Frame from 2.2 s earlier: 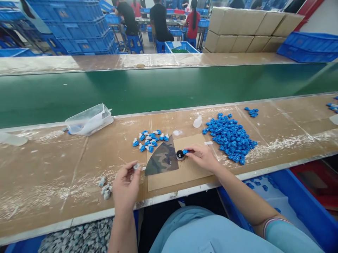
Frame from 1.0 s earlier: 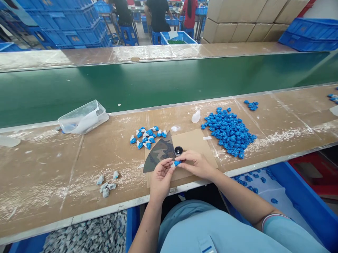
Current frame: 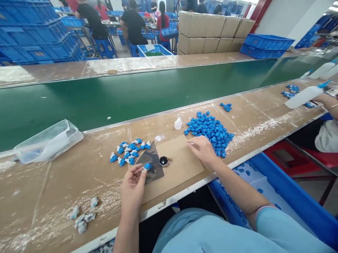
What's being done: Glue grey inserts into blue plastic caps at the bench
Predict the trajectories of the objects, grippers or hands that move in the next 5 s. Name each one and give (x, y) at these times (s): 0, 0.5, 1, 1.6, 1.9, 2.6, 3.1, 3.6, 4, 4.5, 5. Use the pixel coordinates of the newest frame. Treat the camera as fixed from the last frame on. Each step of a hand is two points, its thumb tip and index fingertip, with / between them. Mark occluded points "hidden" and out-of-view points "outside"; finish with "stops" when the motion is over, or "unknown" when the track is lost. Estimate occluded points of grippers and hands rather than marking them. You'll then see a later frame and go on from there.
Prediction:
blue plastic cap: (148, 167) (122, 163) hidden hidden hidden hidden hidden hidden hidden hidden hidden
blue plastic cap: hidden (196, 140) (184, 149) (172, 159) (168, 159) (168, 161) (162, 177) (159, 174) (121, 164) hidden hidden
small grey insert: hidden hidden (95, 198) (152, 176) (155, 176) (158, 175) (159, 180) (156, 179) hidden hidden hidden
blue plastic cap: hidden hidden hidden hidden hidden hidden hidden hidden (195, 136) (193, 137) (183, 148)
small grey insert: hidden hidden hidden hidden hidden hidden hidden hidden hidden (66, 221) (117, 196)
left hand: (146, 169)/(141, 166) (123, 170)/(119, 165) (96, 197)/(99, 192) (155, 176)/(153, 173) (158, 177)/(154, 173) (159, 177)/(157, 173) (162, 180)/(157, 175) (159, 177)/(153, 173) (127, 167)/(121, 164) (77, 208)/(72, 208) unknown
right hand: (187, 145)/(184, 145) (194, 140)/(194, 140) (181, 153)/(181, 148) (171, 162)/(167, 158) (169, 160)/(164, 160) (170, 162)/(164, 161) (162, 177)/(159, 177) (170, 169)/(166, 167) (194, 136)/(193, 135) (192, 138)/(189, 137) (182, 151)/(180, 147)

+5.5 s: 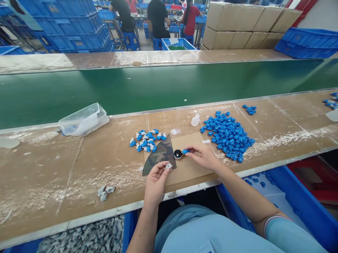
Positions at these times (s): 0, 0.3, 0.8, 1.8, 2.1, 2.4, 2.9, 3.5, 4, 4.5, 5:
blue plastic cap: (185, 152) (183, 152) (184, 153) (176, 170) (177, 167) (172, 165) (141, 152) stops
small grey insert: (169, 166) (170, 166) (170, 166) (173, 173) (173, 171) (169, 169) (139, 156) stops
blue plastic cap: hidden hidden hidden hidden hidden (214, 140) (210, 140) (197, 145) (182, 152) (183, 152) (177, 165)
small grey insert: hidden hidden hidden hidden hidden hidden hidden (116, 178) (126, 170) (161, 168) (172, 167)
left hand: (170, 167)/(167, 163) (171, 168)/(169, 164) (172, 169)/(169, 165) (176, 173)/(171, 168) (176, 171)/(170, 166) (171, 167)/(166, 163) (132, 163)/(129, 157) (116, 179)/(117, 179) (128, 171)/(125, 168) (164, 170)/(161, 164) (175, 170)/(172, 164)
right hand: (187, 153)/(183, 151) (184, 153)/(179, 153) (185, 154)/(181, 153) (176, 173)/(174, 171) (184, 166)/(180, 162) (213, 141)/(209, 140) (210, 141)/(207, 140) (196, 148)/(194, 143) (184, 153)/(180, 152) (184, 153)/(180, 152) (178, 167)/(174, 165)

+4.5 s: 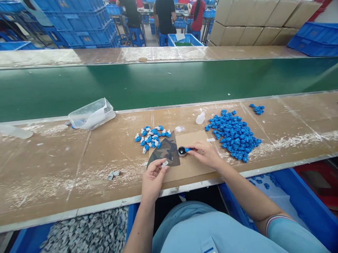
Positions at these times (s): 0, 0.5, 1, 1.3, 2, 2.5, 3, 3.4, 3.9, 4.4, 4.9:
blue plastic cap: (187, 150) (181, 162) (180, 166) (181, 166) (146, 150) hidden hidden hidden hidden hidden hidden
small grey insert: (165, 164) (176, 164) (177, 169) (178, 169) hidden hidden hidden hidden hidden hidden hidden
blue plastic cap: hidden hidden hidden hidden (217, 135) (197, 146) (186, 150) (187, 149) (188, 150) (188, 150) (180, 165)
small grey insert: hidden hidden hidden hidden (117, 175) (127, 167) (164, 165) (169, 164) (170, 165) (173, 167) (177, 168)
left hand: (168, 166)/(165, 160) (179, 166)/(176, 160) (180, 168)/(175, 161) (180, 167)/(175, 160) (123, 168)/(122, 163) (130, 168)/(128, 165) (169, 167)/(166, 160) (173, 166)/(170, 162) (173, 166)/(167, 164) (172, 166)/(171, 163) (180, 170)/(177, 164)
right hand: (188, 150)/(184, 149) (182, 164)/(178, 162) (181, 169)/(178, 166) (190, 161)/(186, 159) (215, 136)/(214, 133) (196, 149)/(195, 145) (188, 151)/(184, 149) (188, 151)/(184, 149) (188, 151)/(185, 149) (189, 151)/(187, 149) (183, 166)/(178, 164)

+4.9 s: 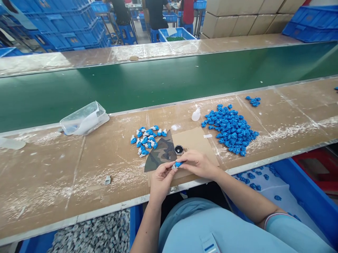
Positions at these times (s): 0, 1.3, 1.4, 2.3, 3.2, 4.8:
blue plastic cap: (177, 164) (178, 165) (171, 162) hidden hidden hidden
small grey insert: (174, 167) (174, 169) (168, 166) hidden hidden hidden
blue plastic cap: hidden hidden hidden (212, 137) (189, 148) (177, 165)
small grey insert: (108, 181) (108, 181) (108, 181) (105, 180) (170, 164) (174, 168)
left hand: (177, 169)/(175, 163) (177, 168)/(173, 166) (170, 166)/(166, 163) (110, 178)/(107, 176) (171, 164)/(168, 162) (176, 168)/(172, 164)
right hand: (180, 165)/(176, 164) (188, 161)/(183, 157) (202, 147)/(197, 145) (207, 140)/(208, 136) (188, 152)/(184, 147) (177, 167)/(172, 165)

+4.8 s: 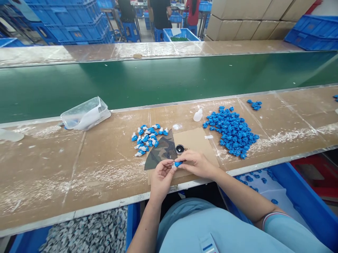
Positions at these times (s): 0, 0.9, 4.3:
blue plastic cap: (177, 164) (143, 146) hidden
small grey insert: (174, 167) (142, 149) hidden
left hand: (177, 167)/(172, 162) (146, 150)/(141, 148) outside
right hand: (178, 166)/(173, 164) (191, 160)/(186, 158) (116, 234)/(98, 233)

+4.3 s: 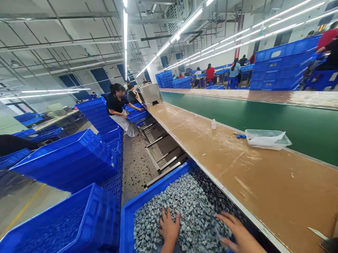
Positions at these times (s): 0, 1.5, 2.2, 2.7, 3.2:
handful of grey inserts: hidden (193, 223) (188, 212) (236, 185) (283, 176)
left hand: (175, 214)/(170, 209) (187, 215)/(191, 218) (184, 209)/(182, 207) (229, 178)/(226, 174) (277, 166)/(276, 166)
right hand: (225, 237)/(215, 216) (192, 208)/(193, 213) (190, 199)/(188, 202) (241, 172)/(234, 173) (300, 168)/(290, 168)

